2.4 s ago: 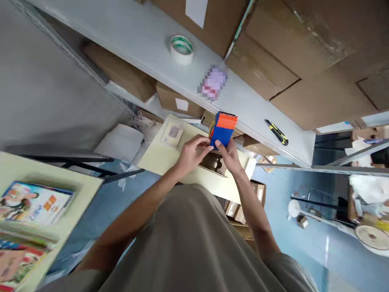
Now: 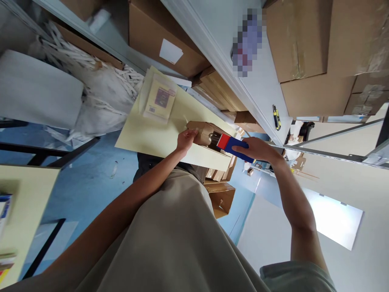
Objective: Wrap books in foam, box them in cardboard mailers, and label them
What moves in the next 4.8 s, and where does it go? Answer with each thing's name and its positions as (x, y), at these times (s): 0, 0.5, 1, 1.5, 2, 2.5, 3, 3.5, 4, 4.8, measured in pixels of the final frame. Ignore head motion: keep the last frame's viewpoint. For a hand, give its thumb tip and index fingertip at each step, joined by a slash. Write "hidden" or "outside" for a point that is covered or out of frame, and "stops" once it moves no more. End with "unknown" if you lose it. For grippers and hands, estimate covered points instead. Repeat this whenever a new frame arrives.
orange and blue tape dispenser: (233, 147) (230, 146) (228, 149) (228, 148) (236, 147) (227, 148) (222, 148) (217, 146) (240, 153) hidden
small cardboard mailer box: (208, 136) (208, 137) (212, 139) (210, 142) (214, 142) (214, 144) (217, 144) (214, 143) (216, 144) (217, 146)
left hand: (197, 130)/(196, 134) (201, 148)/(200, 129) (217, 153)/(215, 121) (206, 144)/(217, 126) (206, 143)/(211, 123) (204, 144)/(210, 131) (217, 144)/(216, 132) (209, 154)/(213, 135) (210, 158)/(215, 135) (209, 158)/(216, 137)
right hand: (228, 147)/(245, 154) (226, 148)/(242, 153) (222, 152)/(239, 156) (221, 151)/(238, 154) (232, 149)/(246, 155) (226, 151)/(234, 155) (226, 151)/(228, 148) (225, 150)/(224, 145) (243, 154)/(247, 158) unknown

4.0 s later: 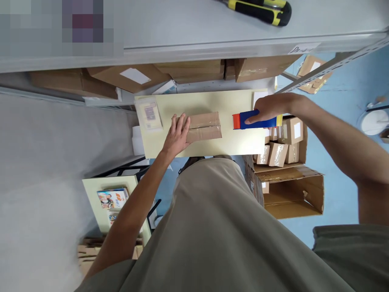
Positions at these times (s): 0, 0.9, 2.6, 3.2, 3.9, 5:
orange and blue tape dispenser: (255, 120) hidden outside stops
small cardboard mailer box: (202, 127) (205, 129) (202, 129) (199, 124) (193, 120) (189, 133)
left hand: (199, 147)/(190, 118) (199, 146)/(192, 120) (183, 129)/(185, 131) (179, 143)/(182, 136) (155, 126)/(163, 123) (146, 127)/(147, 125)

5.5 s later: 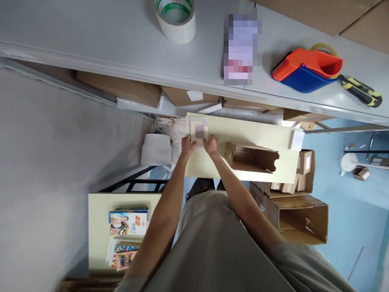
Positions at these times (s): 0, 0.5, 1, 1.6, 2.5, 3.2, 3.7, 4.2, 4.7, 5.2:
foam-wrapped book: (199, 131) (197, 130) (253, 152) (267, 160) (248, 155) stops
right hand: (203, 138)/(206, 135) (196, 138)/(196, 136) (260, 161)/(251, 152) (280, 158)/(271, 154) (257, 158)/(254, 159) (274, 159)/(272, 161) (262, 154)/(263, 155) (267, 172)/(261, 162) (265, 159)/(269, 145) (266, 160)/(260, 157)

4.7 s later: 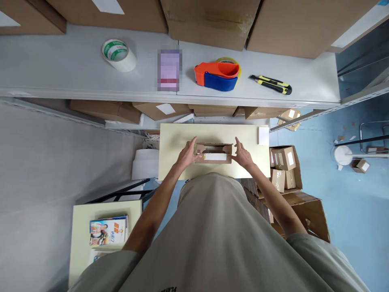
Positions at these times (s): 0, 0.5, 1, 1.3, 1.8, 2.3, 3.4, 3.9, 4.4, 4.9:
orange and blue tape dispenser: (218, 75) (218, 75) (218, 75) (218, 75) (218, 75) (218, 75) (209, 133) (201, 158) (199, 166) (195, 159)
small cardboard mailer box: (214, 153) (214, 154) (214, 153) (214, 153) (214, 152) (194, 154) stops
left hand: (199, 155)/(198, 141) (198, 155)/(200, 153) (199, 152)/(198, 152) (200, 151)/(198, 150) (198, 151)/(199, 151) (203, 122)/(206, 124) (204, 152)/(203, 150) (173, 153)/(187, 151) (182, 157)/(185, 160) (185, 152)/(188, 156)
right hand: (230, 155)/(232, 141) (231, 156)/(227, 154) (232, 153)/(230, 152) (232, 152)/(231, 151) (232, 150)/(231, 150) (232, 110)/(229, 107) (201, 145)/(205, 139) (195, 170)/(204, 160) (194, 174)/(207, 169) (187, 166)/(207, 164)

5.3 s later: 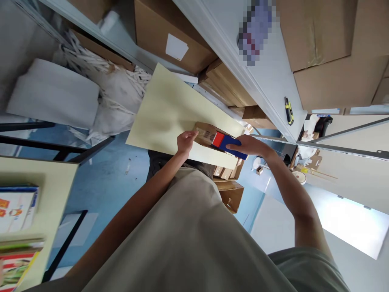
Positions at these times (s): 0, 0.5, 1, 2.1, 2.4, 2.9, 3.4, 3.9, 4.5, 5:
orange and blue tape dispenser: (228, 144) (222, 143) (224, 143) (222, 151) (224, 151) (228, 148) (229, 148) (222, 148) (246, 143) (245, 138)
small cardboard mailer box: (210, 136) (208, 135) (210, 136) (218, 140) (219, 141) (218, 143) (221, 146) stops
left hand: (199, 130)/(196, 134) (198, 129)/(196, 133) (200, 140)/(199, 130) (216, 156)/(222, 134) (214, 153)/(218, 140) (212, 147)/(215, 142) (210, 150)/(212, 142) (207, 146)/(203, 140) unknown
right hand: (223, 147)/(236, 153) (218, 145)/(229, 150) (218, 145)/(230, 150) (219, 154)/(229, 155) (219, 153)/(228, 153) (222, 152)/(233, 152) (227, 153)/(235, 153) (226, 152)/(228, 149) (249, 150)/(253, 148) (247, 143)/(251, 139)

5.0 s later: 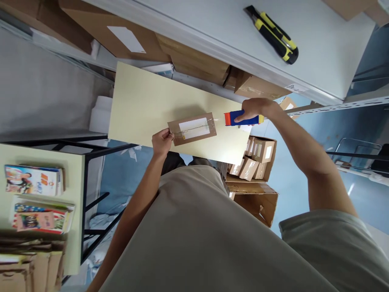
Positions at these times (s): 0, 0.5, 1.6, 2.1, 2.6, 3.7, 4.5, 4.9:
orange and blue tape dispenser: (243, 118) (227, 127) (218, 123) (215, 129) hidden (198, 164) (221, 129) (217, 127)
small cardboard mailer box: (192, 128) (187, 127) (188, 129) (185, 119) (166, 110) stops
left hand: (173, 135)/(174, 130) (168, 128)/(169, 123) (179, 125)/(174, 127) (174, 126)/(164, 125) (159, 133)/(149, 122) (182, 168)/(182, 168) (179, 131)/(180, 131) (175, 126)/(176, 126)
right hand: (234, 123)/(246, 117) (221, 132)/(229, 125) (215, 116)/(212, 127) (215, 128)/(213, 134) unknown

